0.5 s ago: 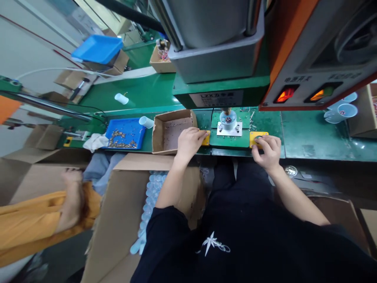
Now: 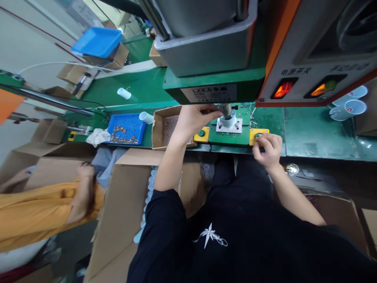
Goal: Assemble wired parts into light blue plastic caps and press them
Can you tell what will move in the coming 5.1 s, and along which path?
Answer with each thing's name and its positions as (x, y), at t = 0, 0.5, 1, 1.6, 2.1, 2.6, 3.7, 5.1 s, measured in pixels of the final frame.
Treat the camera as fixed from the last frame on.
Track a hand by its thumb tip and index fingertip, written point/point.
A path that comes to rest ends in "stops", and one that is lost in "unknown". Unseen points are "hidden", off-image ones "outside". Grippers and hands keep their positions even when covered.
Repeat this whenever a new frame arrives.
left hand: (221, 114)/(217, 115) (227, 114)/(225, 110) (229, 113)/(227, 112) (229, 112)/(225, 112) (229, 114)/(225, 114) (228, 113)/(224, 113) (178, 132)/(180, 131) (187, 133)/(187, 135)

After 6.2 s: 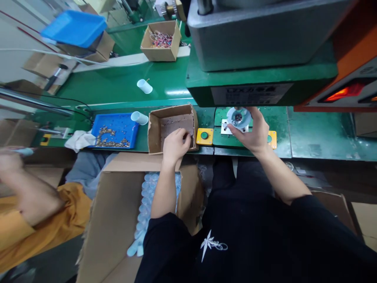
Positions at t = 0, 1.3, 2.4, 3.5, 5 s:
light blue plastic cap: (239, 119) (237, 121) (237, 121) (237, 119) (246, 111)
left hand: (188, 135)/(189, 137) (191, 135)/(193, 135) (225, 117)/(225, 114) (240, 117)/(235, 116) (187, 137)/(192, 137)
right hand: (229, 125)/(238, 106) (259, 138)/(265, 126) (265, 145)/(263, 143) (264, 145)/(262, 144) (263, 142)/(262, 139)

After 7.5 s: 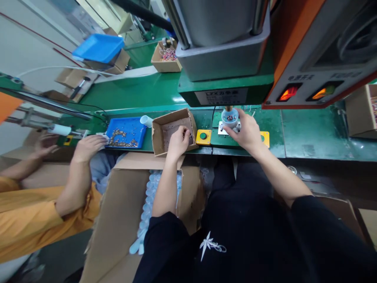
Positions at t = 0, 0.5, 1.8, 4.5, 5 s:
left hand: (188, 132)/(188, 134) (199, 140)/(201, 140) (231, 114)/(222, 118) (173, 207)/(177, 210) (159, 224)/(159, 220)
right hand: (223, 128)/(232, 111) (259, 145)/(259, 142) (257, 144)/(255, 143) unknown

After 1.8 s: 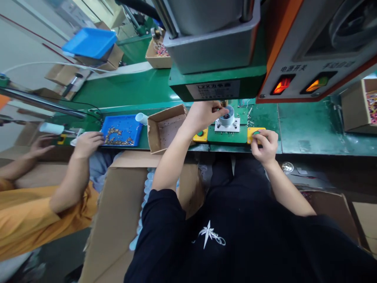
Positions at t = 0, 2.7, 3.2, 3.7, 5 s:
light blue plastic cap: (227, 116) hidden hidden hidden (241, 89)
light blue plastic cap: hidden hidden hidden (191, 224) (248, 198)
left hand: (227, 110)/(218, 114) (172, 204)/(176, 207) (159, 221)/(159, 217) (177, 201)/(182, 199) (168, 189)/(178, 182)

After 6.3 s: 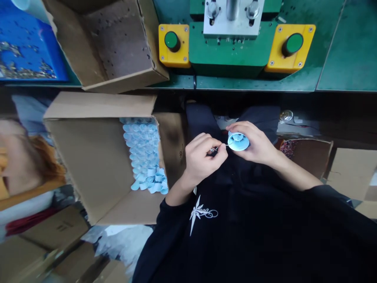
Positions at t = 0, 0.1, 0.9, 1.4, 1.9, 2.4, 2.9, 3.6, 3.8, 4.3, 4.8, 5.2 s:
light blue plastic cap: (239, 141) (237, 141) (241, 144) (237, 139) (237, 137) (235, 137) (236, 139) (235, 138) (234, 138) (231, 137) (232, 142) (231, 148)
small part with red wires: (213, 150) (211, 151) (222, 147) (228, 145) (224, 150) (222, 150) (223, 145) (236, 141) (230, 144) (230, 140) hidden hidden
left hand: (223, 143)/(221, 153) (220, 141)/(217, 152) (237, 140)/(235, 143) (230, 136)/(222, 150) (231, 142)/(222, 156) (229, 141)/(221, 156) (232, 135)/(229, 144) (235, 141)/(234, 143) (235, 143)/(234, 141) (233, 142)/(233, 140) (229, 138)/(229, 140) (235, 147)/(234, 135)
right hand: (230, 146)/(228, 133) (231, 146)/(227, 134) (230, 145)/(223, 133) (228, 141)/(228, 130) (226, 144)/(233, 131) (225, 144)/(231, 130) (225, 145)/(228, 132) (228, 141)/(227, 132) (227, 140)/(226, 131) (227, 139)/(224, 129) (228, 144)/(220, 133) (227, 152)/(222, 141)

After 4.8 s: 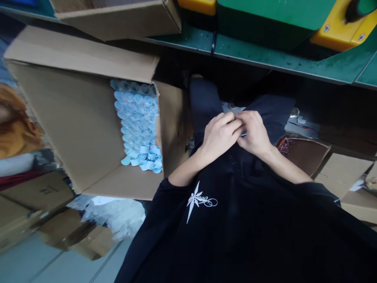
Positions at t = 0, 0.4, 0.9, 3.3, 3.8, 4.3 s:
light blue plastic cap: (243, 130) (237, 136) (239, 139) hidden hidden hidden
left hand: (240, 124)/(239, 127) (244, 136)/(243, 123) (246, 136)/(253, 125) (172, 129)/(170, 128) (161, 108)/(165, 112) (214, 129)/(219, 143)
right hand: (236, 130)/(232, 117) (232, 140)/(230, 127) (236, 151)/(234, 133) unknown

